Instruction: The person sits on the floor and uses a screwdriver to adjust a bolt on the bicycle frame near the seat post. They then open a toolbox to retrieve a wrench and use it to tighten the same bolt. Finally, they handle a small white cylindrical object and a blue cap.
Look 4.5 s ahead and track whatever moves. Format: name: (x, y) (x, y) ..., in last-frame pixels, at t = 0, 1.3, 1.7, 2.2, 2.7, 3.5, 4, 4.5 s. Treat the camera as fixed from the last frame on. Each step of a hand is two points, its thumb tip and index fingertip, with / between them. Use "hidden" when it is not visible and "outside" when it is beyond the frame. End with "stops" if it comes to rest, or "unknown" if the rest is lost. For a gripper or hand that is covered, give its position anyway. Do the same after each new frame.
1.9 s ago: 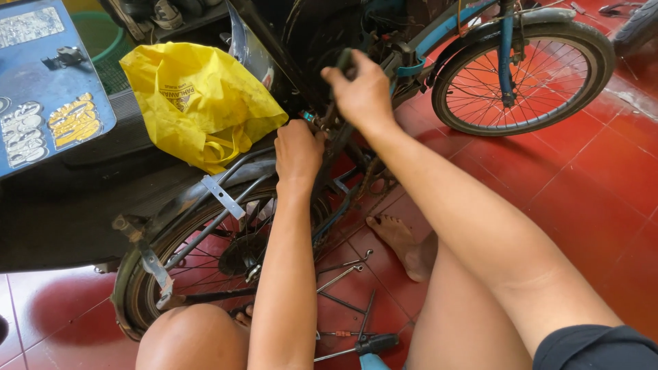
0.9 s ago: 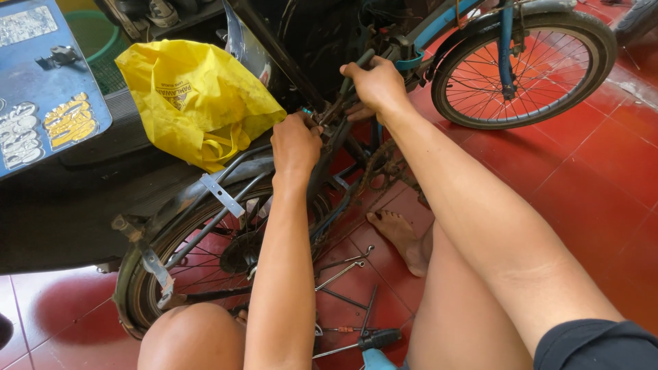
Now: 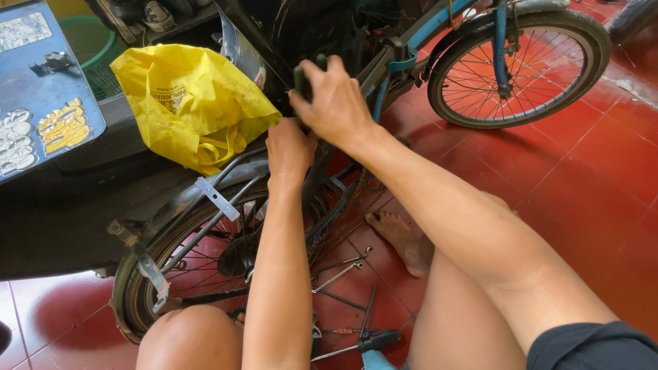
pliers with dark green handles: (306, 80) (358, 87) (290, 110) (344, 111) (343, 106) (347, 123) stops
blue quick-release clamp lever: hidden (305, 120) (309, 115) (315, 108) (315, 107) (311, 129) (301, 124) (298, 130)
left hand: (310, 134)/(306, 136) (300, 112)/(295, 121) (307, 113)/(305, 118) (308, 103)/(300, 96) (305, 105)/(319, 100) (296, 139)/(301, 126) (292, 130)/(301, 113) (297, 135)/(298, 127)
right hand: (298, 94)/(304, 70) (352, 73)/(364, 80) (283, 124)/(285, 107) (336, 120)/(343, 119) (332, 121)/(339, 123) (336, 141)/(330, 133) (327, 146)/(325, 136) (328, 145)/(327, 138)

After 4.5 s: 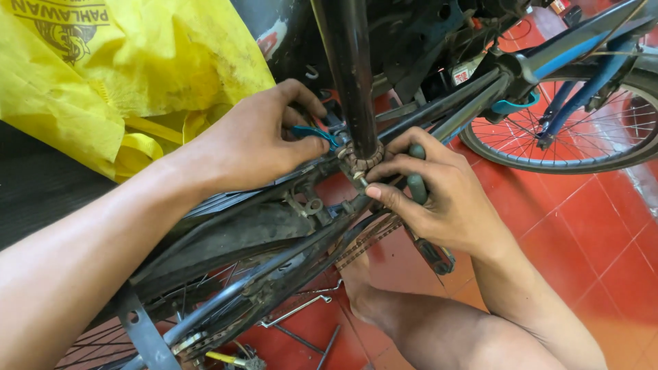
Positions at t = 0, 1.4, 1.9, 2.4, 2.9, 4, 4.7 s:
blue quick-release clamp lever: (317, 134) (328, 140) (338, 141) (336, 130) (342, 139) (347, 131) hidden
left hand: (317, 147)/(315, 123) (312, 147)/(316, 122) (316, 131)/(359, 109) (309, 107)/(329, 128) (306, 161)/(354, 126) (337, 141)/(346, 120) (353, 118)/(359, 95)

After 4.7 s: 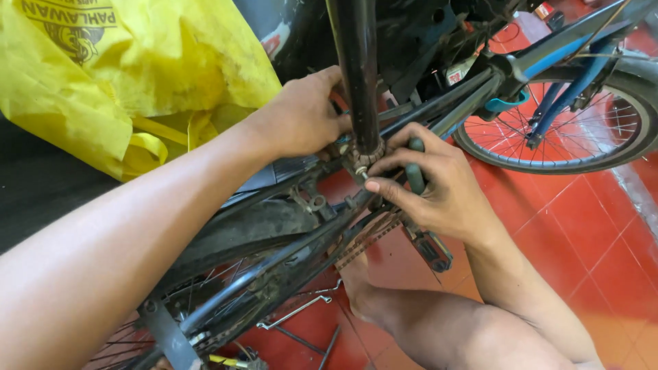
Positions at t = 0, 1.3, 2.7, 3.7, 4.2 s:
pliers with dark green handles: (414, 170) (416, 168) (415, 185) stops
blue quick-release clamp lever: hidden (336, 135) (348, 138) (332, 131) (338, 119)
left hand: (352, 126)/(357, 104) (349, 103)/(356, 120) (337, 139)/(353, 128) (348, 102)/(353, 119) (343, 123)/(349, 120)
right hand: (372, 191)/(375, 177) (371, 179)/(374, 173) (371, 175)/(373, 167) stops

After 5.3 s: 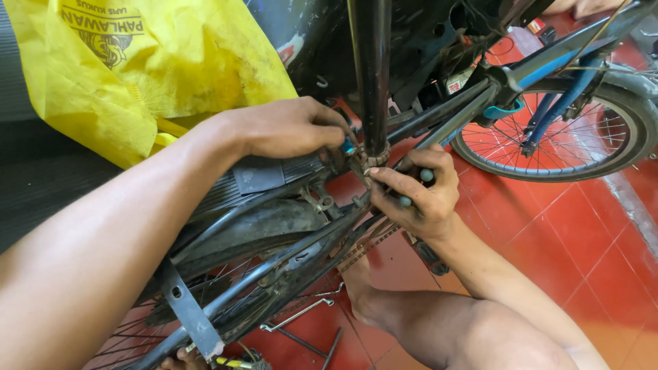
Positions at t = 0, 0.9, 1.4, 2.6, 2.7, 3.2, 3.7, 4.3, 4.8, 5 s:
blue quick-release clamp lever: (347, 147) hidden hidden (345, 132) (344, 128) (350, 131) (343, 140) (340, 143) (355, 147) (354, 146)
left hand: (341, 142)/(348, 145) (356, 134)/(355, 126) (349, 139)/(352, 140) (328, 87)/(347, 98) (323, 88)/(340, 93) (337, 111)/(341, 114) (330, 126)/(332, 133) (319, 96)/(344, 102) (333, 99)/(358, 109) (355, 97)/(366, 108)

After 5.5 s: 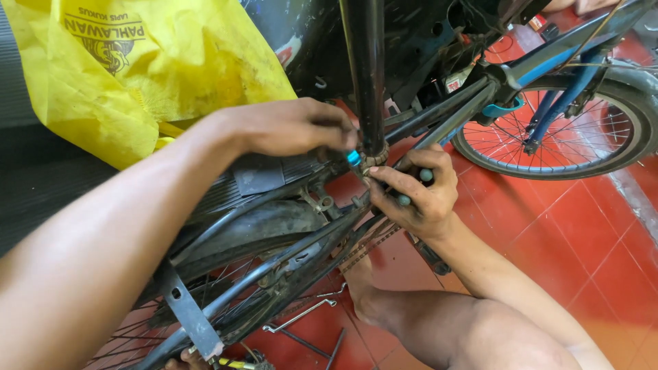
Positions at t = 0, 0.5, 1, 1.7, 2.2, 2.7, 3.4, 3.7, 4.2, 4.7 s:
blue quick-release clamp lever: (353, 157) (352, 143) (345, 143) (343, 138) (341, 139) (343, 133) (342, 135) (331, 140) (340, 142) (337, 152)
left hand: (349, 141)/(352, 141) (345, 151)/(353, 137) (351, 130)/(355, 125) (338, 146)/(352, 135) (345, 96)/(356, 127) (343, 75)/(353, 124) (351, 152)/(354, 136) (334, 128)/(352, 133) (339, 144)/(349, 130) (322, 160)/(347, 137)

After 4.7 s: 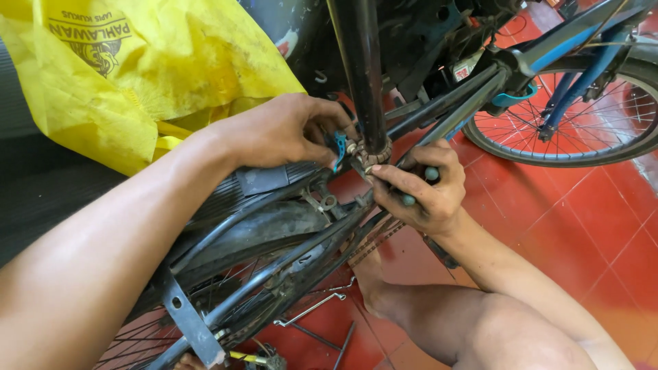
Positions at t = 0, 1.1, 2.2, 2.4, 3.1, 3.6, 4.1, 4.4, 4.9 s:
blue quick-release clamp lever: (339, 150) (341, 140) (350, 110) (342, 135) (335, 132) (326, 109) (344, 122) (349, 127) (349, 129)
left hand: (324, 159)/(349, 134) (340, 163)/(348, 136) (331, 124)/(348, 94) (330, 150)/(348, 123) (341, 152)/(347, 130) (346, 118)/(352, 113) (346, 152)/(348, 130) (348, 146)/(352, 130) (350, 147)/(351, 137)

